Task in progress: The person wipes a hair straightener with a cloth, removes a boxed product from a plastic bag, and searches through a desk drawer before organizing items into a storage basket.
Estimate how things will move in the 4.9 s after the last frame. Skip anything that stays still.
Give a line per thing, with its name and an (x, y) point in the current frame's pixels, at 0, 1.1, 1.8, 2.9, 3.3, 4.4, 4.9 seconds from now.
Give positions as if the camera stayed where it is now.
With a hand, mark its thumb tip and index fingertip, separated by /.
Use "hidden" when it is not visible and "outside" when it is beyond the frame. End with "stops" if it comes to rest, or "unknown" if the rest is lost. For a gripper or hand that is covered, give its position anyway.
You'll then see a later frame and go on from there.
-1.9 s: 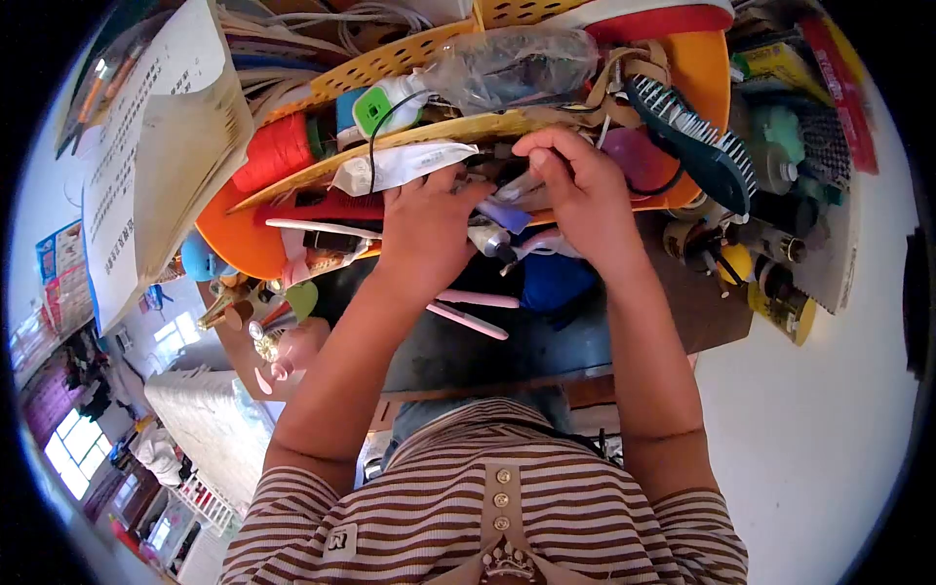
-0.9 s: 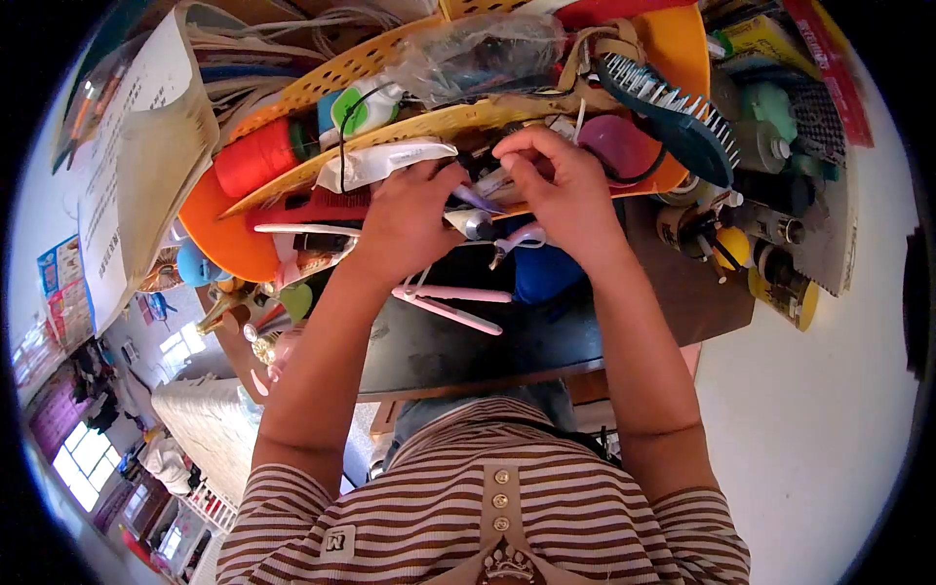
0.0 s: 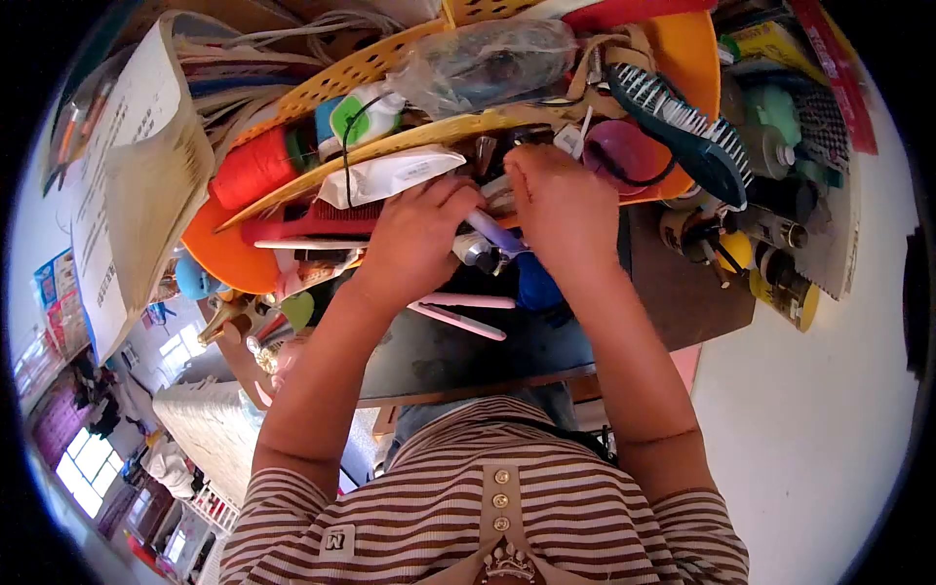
lavender cosmetic tube: (494, 231) hidden hidden (496, 177) stops
left hand: (442, 242)/(477, 204) (472, 243)/(453, 174) (453, 242)/(438, 184) (490, 267)/(477, 199) (514, 276)/(533, 276) (476, 217)/(487, 195) (535, 195)/(552, 197)
right hand: (518, 173)/(523, 168) (486, 168)/(487, 157) (495, 163)/(496, 162) (545, 319)/(548, 305) (550, 207)/(556, 185) (556, 170)/(541, 183) (737, 185)/(744, 155)

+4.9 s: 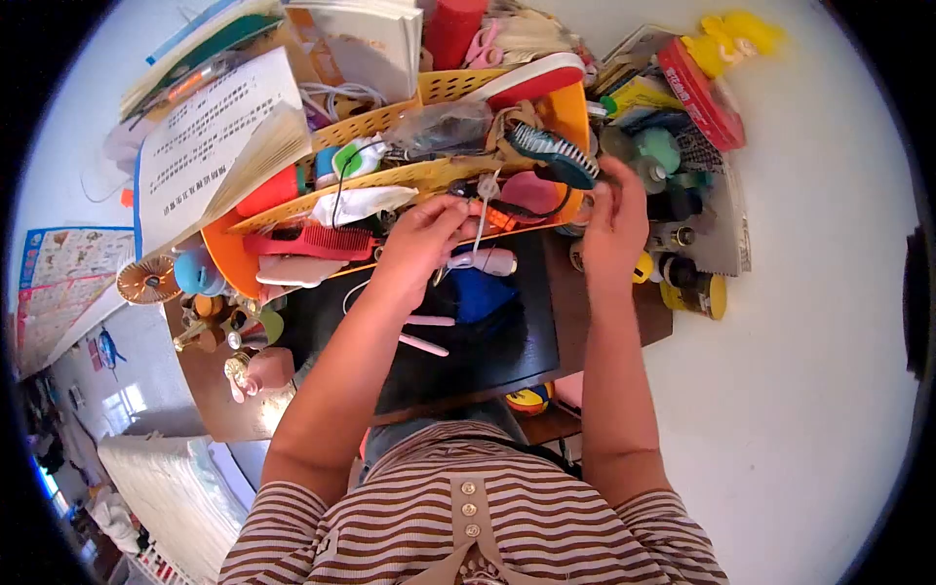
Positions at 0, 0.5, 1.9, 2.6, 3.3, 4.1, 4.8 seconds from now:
black neckband earphones: (557, 208) (621, 124) (401, 417) (360, 324) (340, 324) (301, 299) (329, 318)
blue cloth with black trim: (480, 295) (480, 295) (480, 295) (468, 287) (476, 344) (328, 346) (351, 326)
left hand: (466, 207)/(477, 211) (484, 209)/(464, 172) (407, 412)/(437, 397) (366, 321)/(372, 308) (328, 317)/(352, 308) (297, 299)/(327, 299) (312, 318)/(338, 303)
right hand: (598, 184)/(602, 166) (669, 113)/(644, 123) (497, 307)/(494, 282) (477, 307)/(472, 290) (483, 362)/(499, 351) (326, 355)/(318, 343) (338, 331)/(340, 315)

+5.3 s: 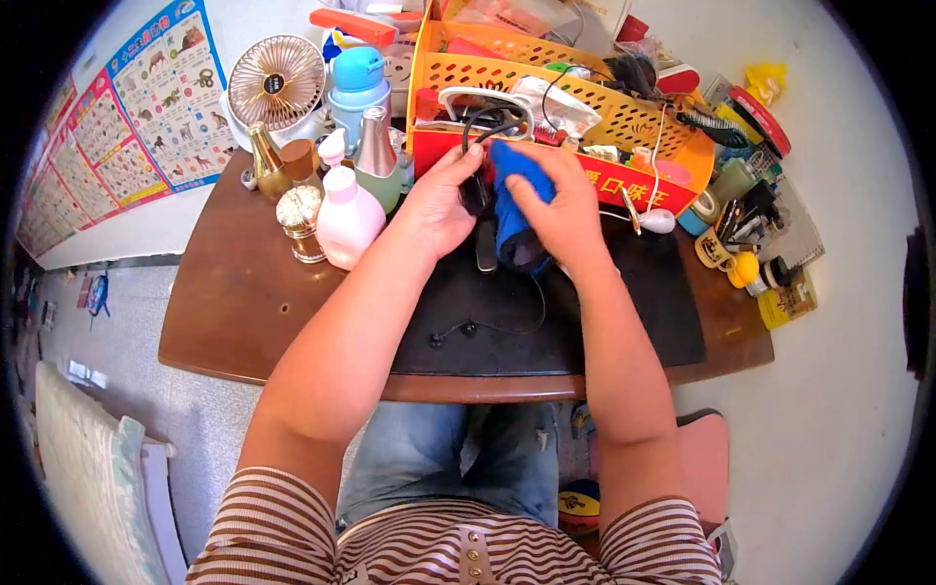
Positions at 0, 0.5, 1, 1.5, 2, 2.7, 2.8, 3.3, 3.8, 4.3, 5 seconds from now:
black neckband earphones: (477, 178) (487, 193) (492, 181) (498, 181) (504, 159) (516, 168) (516, 167) (515, 167) (524, 137) (531, 150) (541, 167)
blue cloth with black trim: (518, 202) (515, 214) (533, 202) (545, 199) (567, 182) (557, 169) (508, 191) (536, 223) (570, 222) (530, 234) (534, 242)
left hand: (477, 141)/(490, 139) (478, 152)/(504, 155) (484, 148)/(497, 139) (484, 147)/(501, 139) (500, 161)/(508, 155) (504, 177)/(503, 165) (495, 178)/(496, 163) (506, 161)/(505, 157) (488, 149)/(506, 145) (506, 177)/(514, 131) (520, 174)/(522, 167)
right hand: (514, 183)/(518, 147) (508, 197)/(501, 165) (533, 181)/(533, 151) (544, 178)/(546, 150) (568, 158)/(577, 131) (579, 164)/(570, 125) (509, 197)/(492, 152) (529, 189)/(537, 155) (574, 178)/(589, 161) (525, 182)/(546, 160) (528, 186)/(539, 169)

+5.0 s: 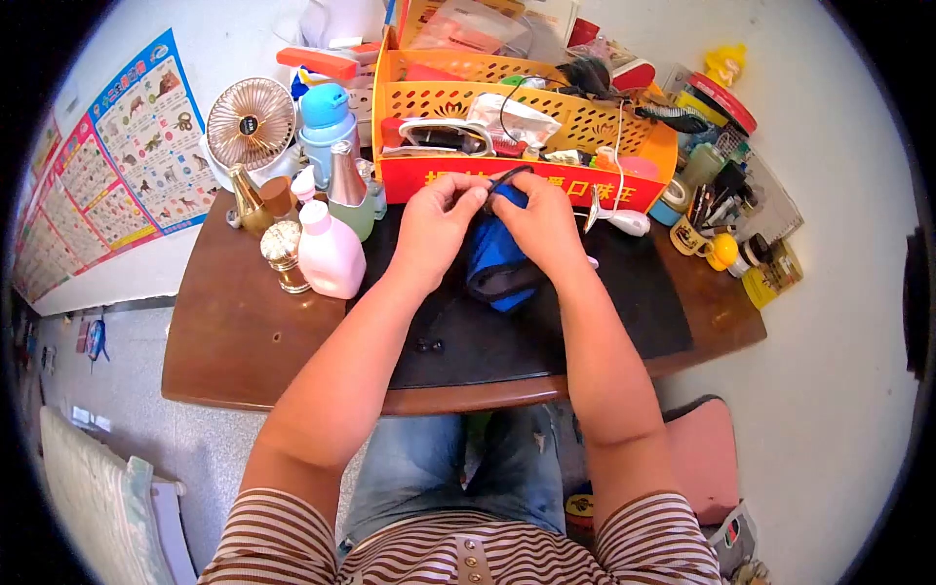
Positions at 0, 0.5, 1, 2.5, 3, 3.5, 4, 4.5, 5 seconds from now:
black neckband earphones: (500, 180) (479, 171) (482, 172) (500, 182) (493, 182) (476, 177) (512, 182) (505, 169) (475, 203)
blue cloth with black trim: (502, 252) (524, 232) (526, 242) (518, 229) (539, 207) (612, 232) (612, 232) (585, 235) (600, 221)
left hand: (480, 189)/(482, 182) (462, 184)/(462, 174) (454, 167)/(457, 169) (492, 185)/(477, 183) (476, 178)/(482, 186) (437, 151)/(445, 176) (484, 189)/(495, 189) (464, 180)/(470, 179) (437, 171)/(452, 171)
right hand: (490, 199)/(500, 182) (522, 175)/(510, 172) (515, 194)/(519, 180) (510, 187)/(510, 167) (556, 153)/(562, 147) (494, 202)/(504, 142) (515, 172)/(500, 157) (578, 199)/(599, 181) (607, 200)/(626, 191)

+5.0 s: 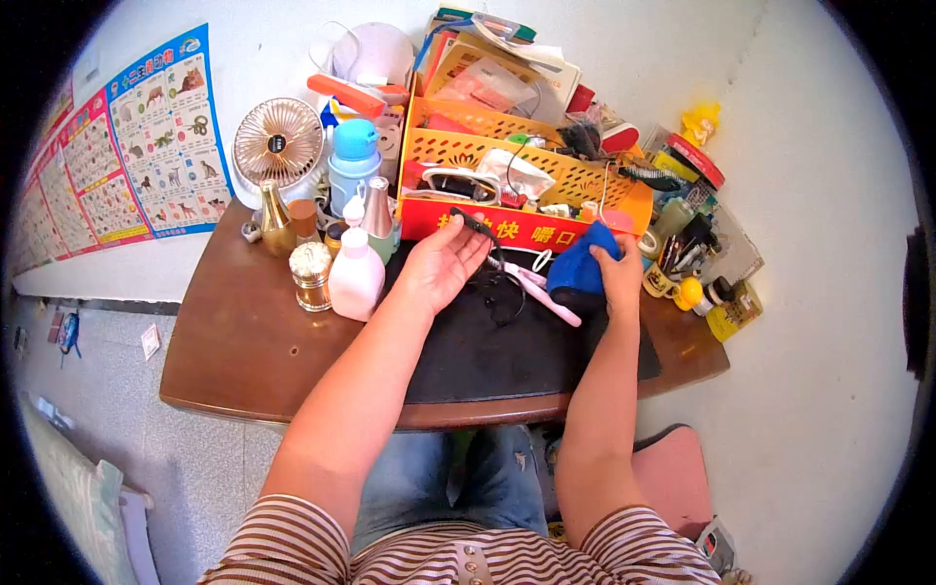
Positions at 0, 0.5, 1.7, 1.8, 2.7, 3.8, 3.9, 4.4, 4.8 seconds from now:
black neckband earphones: (486, 246) (466, 291) (462, 304) (461, 304) (482, 255) (526, 446) (528, 454) (594, 462) (537, 490)
blue cloth with black trim: (584, 266) (476, 241) (480, 265) (483, 262) (567, 276) stops
left hand: (457, 215)/(467, 216) (463, 220)/(481, 233) (460, 219)/(468, 240) (465, 220)/(471, 244) (442, 201)/(463, 219) (514, 415)/(525, 428) (520, 438)/(522, 446) (437, 500)/(441, 492) (478, 459)/(485, 468)
right hand: (591, 248)/(607, 242) (485, 252)/(476, 226) (490, 266)/(480, 242) (496, 258)/(490, 230) (505, 239)/(507, 230) (556, 410)/(496, 382) (543, 419)/(500, 410) (612, 434)/(584, 444) (547, 476)/(534, 480)

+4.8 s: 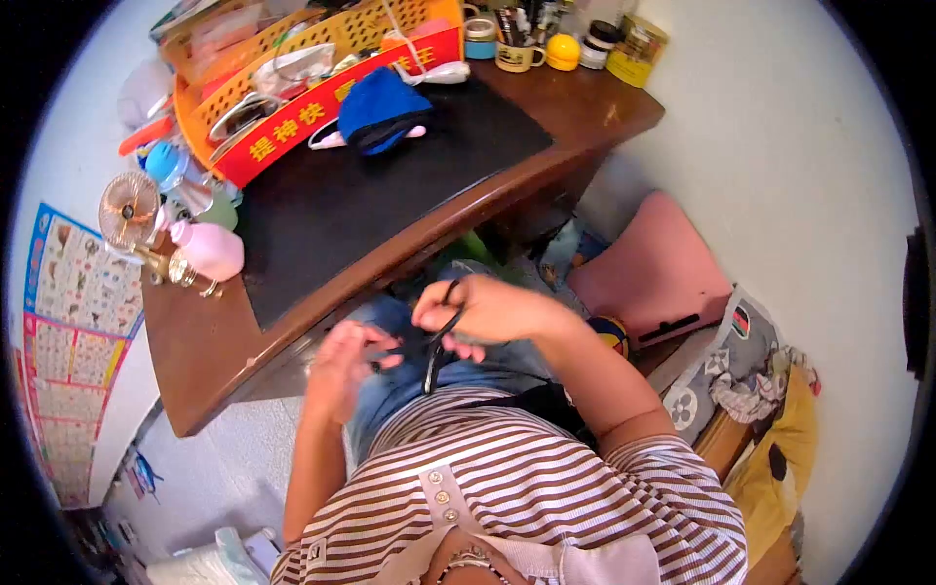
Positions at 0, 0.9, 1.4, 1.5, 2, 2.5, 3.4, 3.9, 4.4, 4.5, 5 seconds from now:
black neckband earphones: (436, 333) (421, 307) (417, 281) (429, 283) (505, 291) (518, 305) (471, 300) (482, 297) (483, 294) (491, 300) (459, 310)
wooden drawer with cables: hidden (566, 182) (588, 193) (596, 203) (611, 205) (611, 205) (611, 205) hidden hidden hidden hidden
wooden drawer with papers and red packet: hidden hidden hidden hidden hidden hidden (553, 223) (555, 220) (569, 230) stops
left hand: (359, 330)/(374, 334) (434, 283)/(442, 293) (423, 253)/(438, 266) (434, 253)/(452, 269) (513, 258)/(522, 280) (523, 293)/(528, 296) (465, 291)/(468, 291) (478, 293)/(480, 294) (480, 288)/(485, 291) (489, 292)/(493, 295) (454, 303)/(459, 304)
right hand: (428, 316)/(426, 325) (575, 182)/(574, 168) (614, 220)/(615, 205) (629, 240)/(630, 224) (567, 272)/(572, 252) (514, 323)/(517, 286) (568, 224)/(566, 207) (561, 223)/(557, 206) (596, 270)/(593, 254) stops

